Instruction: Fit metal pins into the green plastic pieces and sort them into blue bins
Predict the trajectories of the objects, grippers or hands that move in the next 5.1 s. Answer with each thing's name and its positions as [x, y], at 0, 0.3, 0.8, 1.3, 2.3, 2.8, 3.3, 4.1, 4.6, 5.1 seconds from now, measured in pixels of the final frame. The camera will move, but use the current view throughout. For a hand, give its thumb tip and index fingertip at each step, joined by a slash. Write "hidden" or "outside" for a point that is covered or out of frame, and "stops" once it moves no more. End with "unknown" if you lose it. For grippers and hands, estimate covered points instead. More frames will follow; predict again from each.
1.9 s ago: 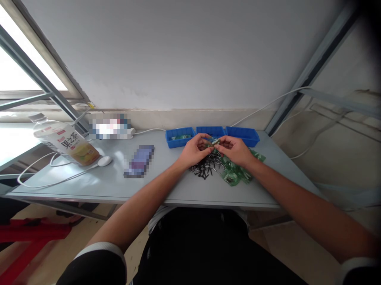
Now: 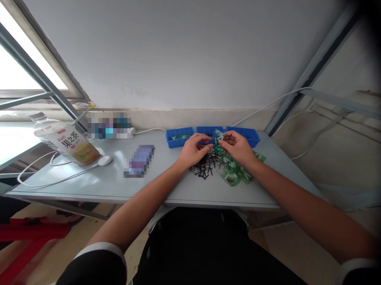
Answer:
small green plastic packet: [217, 139] [212, 142] [212, 143] [212, 144] [207, 135] [191, 131] [186, 136] [183, 136] stops
left hand: [213, 146]/[213, 141] [212, 146]/[211, 141] [213, 147]/[211, 142] [215, 149]/[211, 141] [207, 138]/[200, 139] [194, 136]/[193, 129] [192, 139]/[187, 134] [204, 145]/[206, 145] [205, 147]/[209, 146] [208, 149]/[211, 148]
right hand: [218, 141]/[223, 139] [218, 141]/[216, 142] [214, 146]/[216, 144] [214, 148]/[215, 146] [217, 142]/[217, 131] [214, 145]/[212, 143] [210, 157]/[206, 152] [212, 157]/[203, 156] [215, 152]/[211, 152] [215, 146]/[218, 144]

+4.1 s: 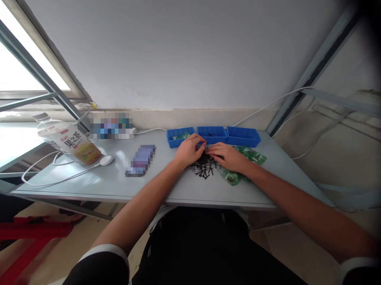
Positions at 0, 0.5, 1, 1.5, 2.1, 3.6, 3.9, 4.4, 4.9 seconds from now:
left hand: [204, 145]/[207, 145] [206, 147]/[209, 146] [209, 149]/[212, 148] [212, 146]/[213, 140] [213, 146]/[213, 145] [212, 143]/[210, 144] [210, 143]/[208, 146] stops
right hand: [213, 157]/[204, 156] [216, 152]/[212, 152] [215, 146]/[218, 144] [214, 147]/[219, 144] [214, 148]/[216, 144] [217, 143]/[215, 140] [215, 147]/[211, 145] [215, 148]/[209, 144] [213, 149]/[211, 147]

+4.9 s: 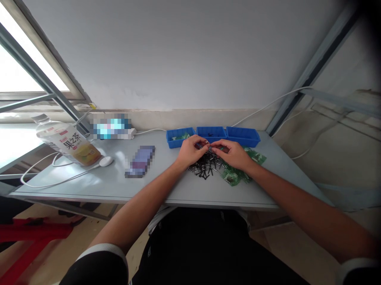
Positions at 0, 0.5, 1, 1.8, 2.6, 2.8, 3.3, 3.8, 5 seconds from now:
small dark metal pin: [210, 146] [212, 145] [218, 136] hidden hidden hidden hidden hidden hidden
left hand: [209, 146]/[208, 146] [213, 147]/[214, 147] [210, 148]/[211, 142] [205, 150]/[210, 148] [207, 154]/[214, 148] [208, 154]/[214, 148] [211, 151]/[213, 149] [213, 149]/[212, 150] [206, 149]/[211, 149]
right hand: [213, 150]/[210, 148] [212, 150]/[211, 149] [222, 137]/[219, 137] [212, 158]/[211, 154] [215, 153]/[211, 152] [215, 151]/[212, 149] [215, 147]/[216, 144] [216, 151]/[209, 146] [215, 147]/[214, 143]

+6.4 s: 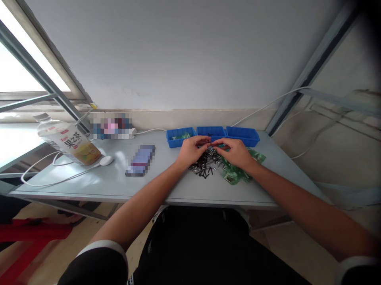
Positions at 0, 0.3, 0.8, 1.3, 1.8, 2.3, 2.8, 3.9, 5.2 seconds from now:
small dark metal pin: [211, 145] [210, 143] [210, 145] [213, 145] [214, 141] [215, 139] hidden hidden hidden
left hand: [209, 145]/[211, 140] [207, 147]/[207, 143] [209, 146]/[208, 140] [213, 147]/[210, 138] [211, 153]/[212, 147] [212, 155]/[213, 154] [210, 155]/[211, 156] [207, 149]/[210, 144] [206, 143]/[208, 140]
right hand: [215, 147]/[211, 146] [216, 146]/[210, 144] [213, 148]/[211, 146] [213, 147]/[212, 146] [214, 142]/[215, 142] [216, 135]/[216, 142] [220, 140]/[215, 139] [212, 149]/[212, 145] [214, 151]/[211, 151]

